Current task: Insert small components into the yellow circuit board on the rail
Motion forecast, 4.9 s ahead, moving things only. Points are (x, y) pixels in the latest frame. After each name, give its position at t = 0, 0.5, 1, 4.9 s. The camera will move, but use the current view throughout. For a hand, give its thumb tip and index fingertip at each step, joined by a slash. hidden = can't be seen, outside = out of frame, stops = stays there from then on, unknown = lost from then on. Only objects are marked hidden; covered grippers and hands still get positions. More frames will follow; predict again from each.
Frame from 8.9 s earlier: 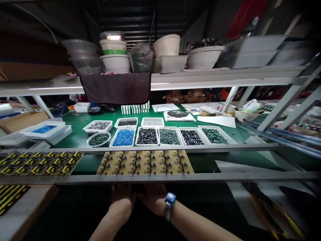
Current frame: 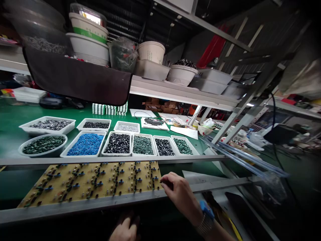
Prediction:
handful of small electronic components: hidden hidden (130, 230) (123, 218)
right hand: (163, 185)/(159, 186) (165, 178)/(162, 180) (155, 190)/(150, 188) (143, 175)/(140, 175)

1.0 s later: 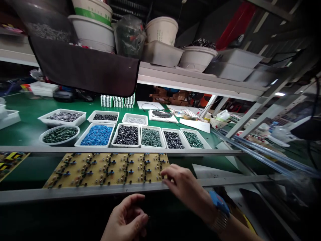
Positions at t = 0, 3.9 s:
handful of small electronic components: (140, 216) (133, 205)
left hand: (149, 211)/(146, 198) (140, 202)/(140, 193)
right hand: (164, 181)/(159, 178) (152, 166)/(149, 165)

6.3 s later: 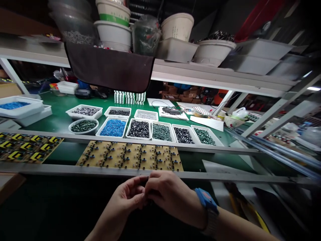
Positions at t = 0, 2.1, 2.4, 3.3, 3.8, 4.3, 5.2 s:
handful of small electronic components: (141, 195) (133, 181) (129, 184) hidden hidden (134, 194) hidden
left hand: (150, 193)/(148, 181) (130, 178)/(135, 184) (127, 178)/(133, 186) (134, 194)/(136, 190) unknown
right hand: (149, 196)/(145, 198) (142, 153)/(138, 154) (129, 184)/(124, 183) (149, 161)/(146, 162) (151, 153)/(149, 154) (142, 172)/(138, 173) (139, 202)/(135, 201)

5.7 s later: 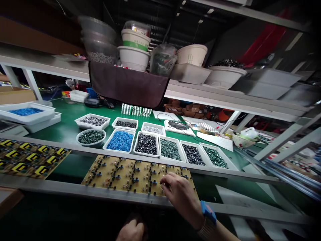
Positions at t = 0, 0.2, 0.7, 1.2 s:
handful of small electronic components: hidden hidden (143, 224) outside
right hand: (165, 184)/(161, 186) (164, 184)/(161, 186) (153, 206)/(148, 208) (147, 237)/outside

